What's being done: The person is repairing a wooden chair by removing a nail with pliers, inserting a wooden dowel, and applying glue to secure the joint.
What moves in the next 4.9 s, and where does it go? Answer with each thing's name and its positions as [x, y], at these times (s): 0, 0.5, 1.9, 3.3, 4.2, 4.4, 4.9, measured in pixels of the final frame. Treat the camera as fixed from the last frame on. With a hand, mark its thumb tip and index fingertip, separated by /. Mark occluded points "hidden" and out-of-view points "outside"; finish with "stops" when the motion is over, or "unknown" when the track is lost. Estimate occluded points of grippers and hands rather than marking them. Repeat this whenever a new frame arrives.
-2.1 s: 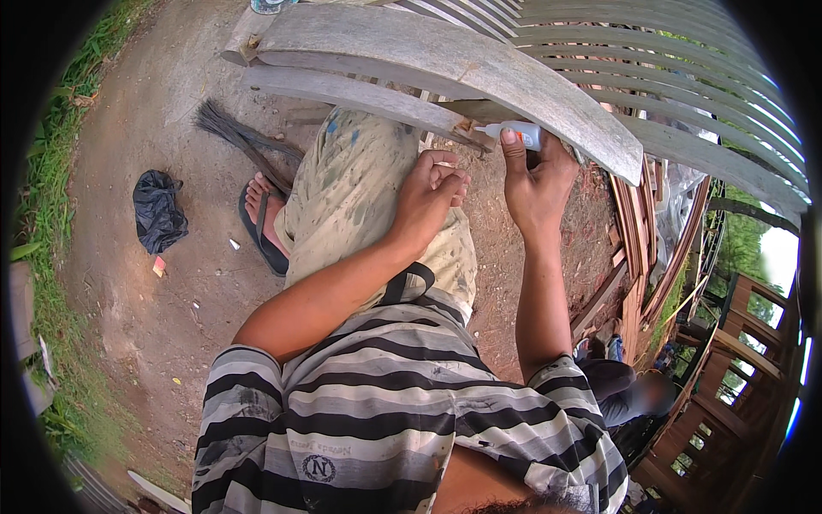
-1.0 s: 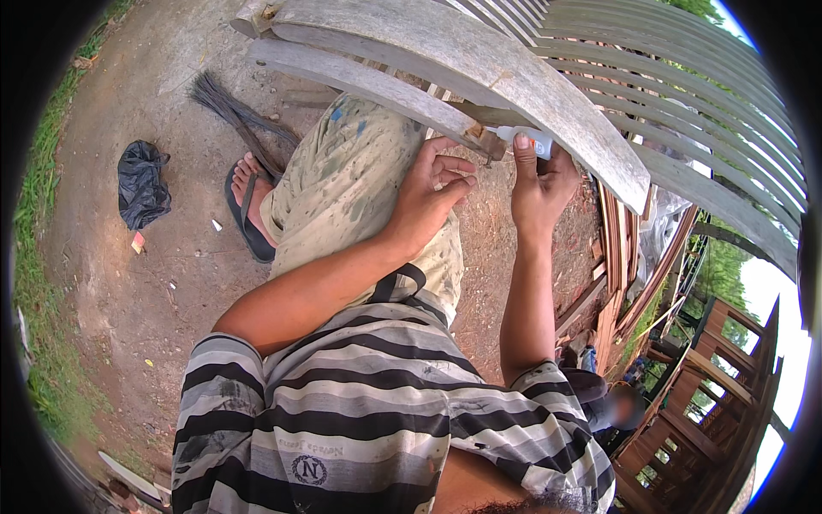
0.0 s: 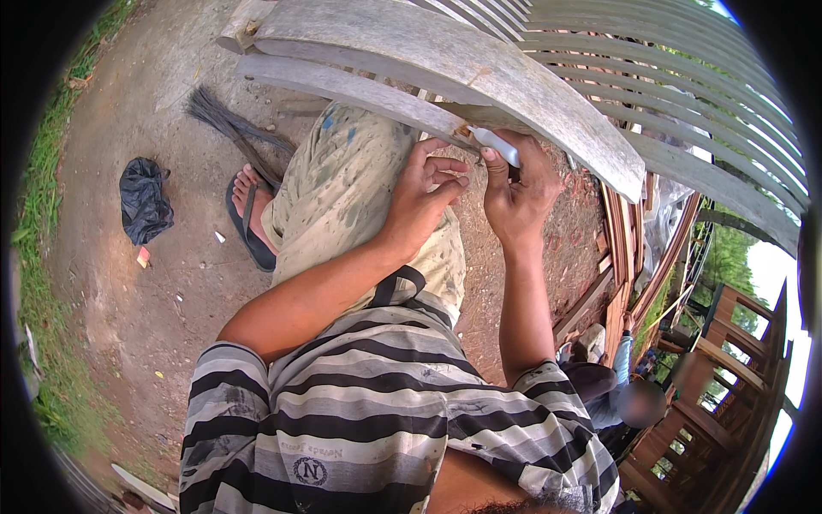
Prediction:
small white glue bottle: [497, 146] [486, 155] [420, 232] [532, 309] [540, 282] [556, 315] [562, 312]
rusty metal pincer pliers: hidden hidden [425, 270] [449, 261] [610, 273] [586, 288] [613, 304]
left hand: [464, 182]/[450, 145] [465, 182]/[449, 146] [431, 222]/[432, 200] [544, 299]/[547, 286] [560, 276]/[556, 268] [578, 299]/[578, 297] [583, 324]/[581, 314]
right hand: [487, 146]/[495, 133] [492, 162]/[488, 139] [408, 293]/[417, 293] [447, 262]/[450, 262] [591, 290]/[608, 261] [606, 307]/[630, 273] [647, 320]/[659, 286]

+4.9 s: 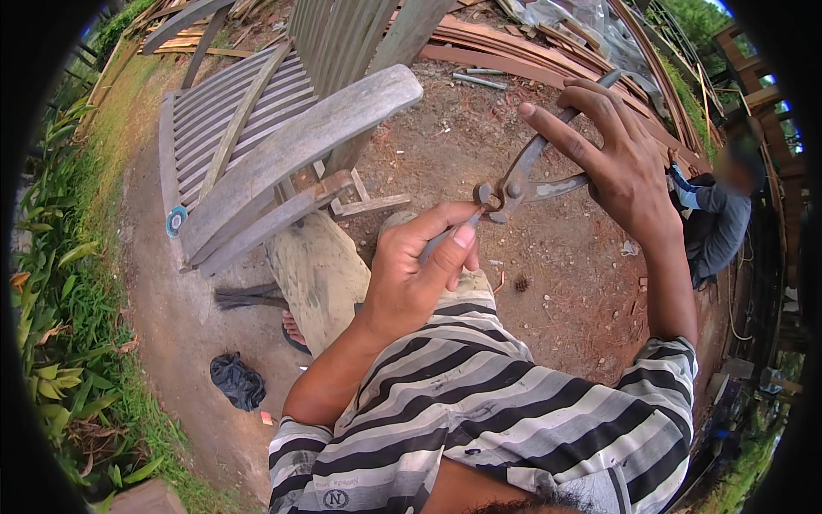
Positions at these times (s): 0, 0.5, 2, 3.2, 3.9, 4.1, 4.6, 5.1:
small white glue bottle: [444, 239] [456, 223] [521, 147] [506, 144] [513, 166] [515, 168] [520, 172] [506, 156]
rusty metal pincer pliers: [537, 170] [549, 156] [592, 107] [580, 110] [589, 91] [602, 91] [615, 100] [578, 105]
left hand: [468, 230]/[483, 218] [481, 218]/[497, 208] [537, 158]/[533, 153] [530, 152]/[520, 135] [523, 161]/[533, 166] [522, 161]/[536, 168] [522, 161]/[540, 171] [527, 162]/[529, 154]
right hand: [592, 141]/[520, 111] [594, 122]/[542, 88] [608, 81]/[612, 70] [607, 105]/[598, 83] [534, 125]/[536, 125] [540, 124]/[539, 125] [542, 136]/[537, 133] [560, 137]/[551, 106]

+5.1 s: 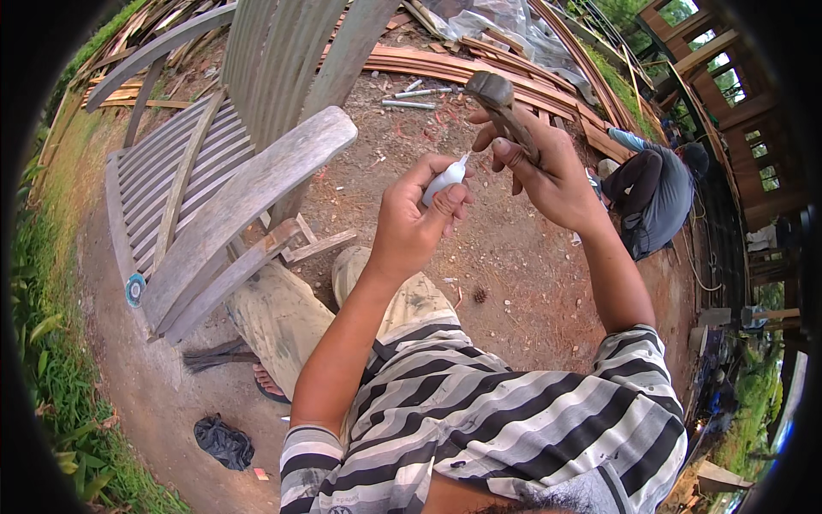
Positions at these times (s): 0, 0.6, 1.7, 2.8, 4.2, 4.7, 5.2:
small white glue bottle: [444, 181] [429, 175] [435, 173] [440, 176] [450, 189] stops
rusty metal pincer pliers: [509, 118] [502, 130] [514, 123] [523, 116] [526, 125] [528, 124] [528, 105]
left hand: [466, 184]/[466, 174] [448, 176]/[434, 162] [449, 175]/[438, 156] [463, 177]/[448, 162] [464, 190]/[477, 184] stops
right hand: [494, 153]/[482, 124] [561, 117]/[510, 74] [568, 101]/[525, 63] [556, 97]/[523, 62] [546, 97]/[525, 77] [541, 98]/[535, 76] [548, 94]/[553, 77]

